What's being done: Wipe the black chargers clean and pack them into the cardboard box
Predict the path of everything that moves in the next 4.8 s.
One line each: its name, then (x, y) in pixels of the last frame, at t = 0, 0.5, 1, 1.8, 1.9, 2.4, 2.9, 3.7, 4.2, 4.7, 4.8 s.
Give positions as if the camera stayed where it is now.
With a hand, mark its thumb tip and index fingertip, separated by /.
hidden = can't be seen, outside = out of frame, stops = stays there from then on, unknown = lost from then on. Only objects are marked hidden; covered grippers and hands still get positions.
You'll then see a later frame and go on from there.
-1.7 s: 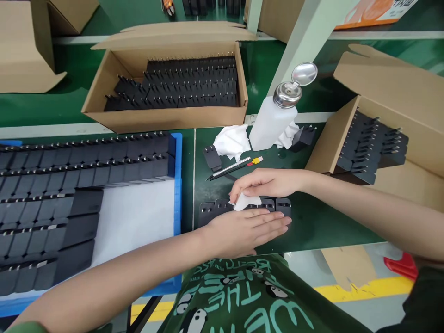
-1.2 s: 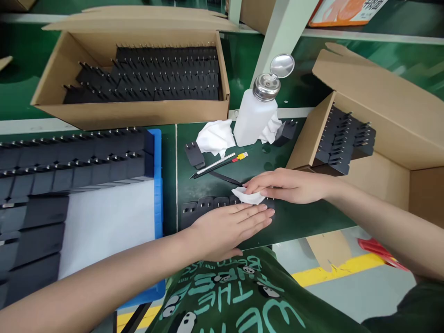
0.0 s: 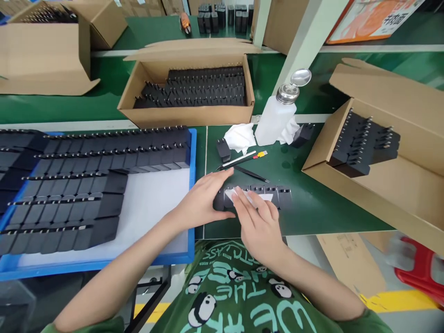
white wiping cloth: (246, 197) (238, 214) (244, 201) (238, 206) (240, 218) (289, 202) (273, 205) (237, 205) (221, 225) hidden hidden
row of black chargers: (45, 240) (45, 240) (45, 240) (45, 240) (45, 240) (45, 240) (45, 240) (45, 240) (45, 240) (45, 240) (65, 242)
left hand: (232, 213)/(235, 171) (233, 205)/(243, 174) (231, 204)/(245, 180) (234, 205)/(243, 179) (236, 207)/(243, 178) (275, 212)/(278, 182) (219, 212)/(221, 183) (215, 210)/(221, 184) (140, 231)/(107, 210) outside (22, 245)/(11, 235)
right hand: (249, 216)/(236, 198) (251, 220)/(238, 208) (243, 219)/(234, 200) (247, 219)/(233, 200) (263, 229)/(240, 212) (292, 200)/(288, 188) (277, 214)/(272, 196) (241, 217)/(228, 198) (233, 223)/(210, 214) (99, 254)/(111, 225) (96, 256)/(107, 218)

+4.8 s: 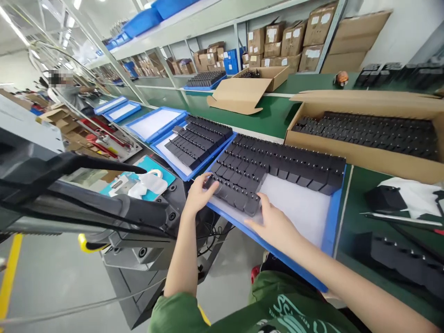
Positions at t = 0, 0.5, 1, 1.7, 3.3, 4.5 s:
row of black chargers: (232, 194) (234, 199) outside outside outside outside
right hand: (248, 216)/(256, 194) (249, 220)/(256, 197) outside unknown

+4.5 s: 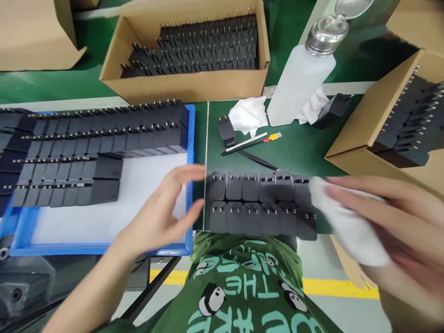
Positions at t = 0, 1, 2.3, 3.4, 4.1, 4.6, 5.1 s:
white wiping cloth: hidden (259, 199) (242, 221) (369, 205) (310, 182) (241, 187) (300, 181)
row of black chargers: (259, 188) (256, 186) (257, 186) (257, 186) (253, 180) stops
left hand: (204, 206)/(213, 183) (209, 198)/(226, 175) (270, 244)/(298, 240) (278, 259)/(311, 247) (209, 195)/(217, 167) (306, 168)/(317, 172) (315, 159)/(309, 181)

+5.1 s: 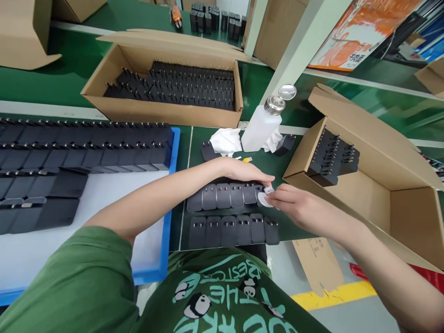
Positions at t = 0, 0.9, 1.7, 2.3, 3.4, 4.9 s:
white wiping cloth: (266, 196) (240, 201) (264, 197) (223, 200) (218, 201) (256, 201)
left hand: (275, 180)/(272, 197) (278, 176)/(275, 201) (277, 174)/(280, 195) (279, 179)/(275, 205) (279, 180)/(268, 207) (278, 177)/(272, 205)
right hand: (282, 206)/(268, 205) (252, 209)/(237, 209) (266, 202)/(256, 203) (239, 209)/(246, 220) (224, 207)/(227, 219) (267, 211)/(251, 209)

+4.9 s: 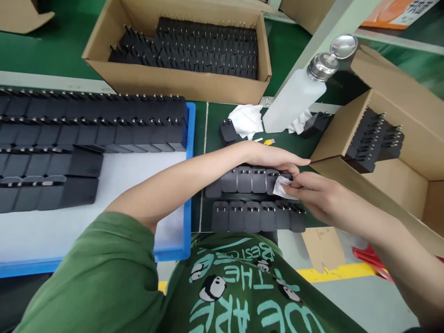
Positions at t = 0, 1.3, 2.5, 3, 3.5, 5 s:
white wiping cloth: (283, 187) (314, 200) (277, 230) (274, 222) (269, 225) (315, 184)
black tweezers: hidden hidden (264, 161) (264, 161) (264, 161) (332, 231)
left hand: (312, 161)/(302, 192) (312, 158)/(300, 188) (269, 222)/(269, 205) stops
right hand: (297, 198)/(277, 195) (338, 204)/(324, 204) (290, 252)/(276, 232) (292, 243)/(279, 225) (283, 248)/(276, 228) (307, 230)/(311, 226)

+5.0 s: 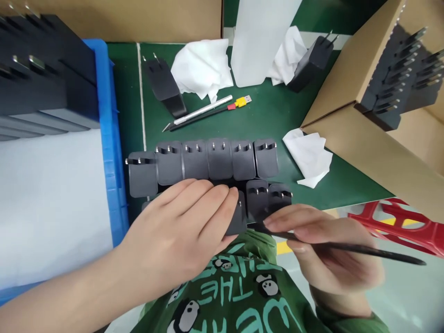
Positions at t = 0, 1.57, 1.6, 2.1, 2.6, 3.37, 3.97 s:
black tweezers: (336, 244) (332, 236) (332, 236) (332, 235) (373, 240) (368, 250) (365, 257)
left hand: (234, 222)/(234, 196) (234, 223)/(233, 196) (234, 223)/(233, 196) (233, 225)/(234, 197) (241, 257)/(244, 244) (244, 253)/(257, 235) (236, 252)/(257, 230)
right hand: (293, 234)/(297, 235) (286, 235)/(300, 233) (286, 235)/(300, 233) (283, 234)/(297, 229) (364, 243)/(383, 233) unknown

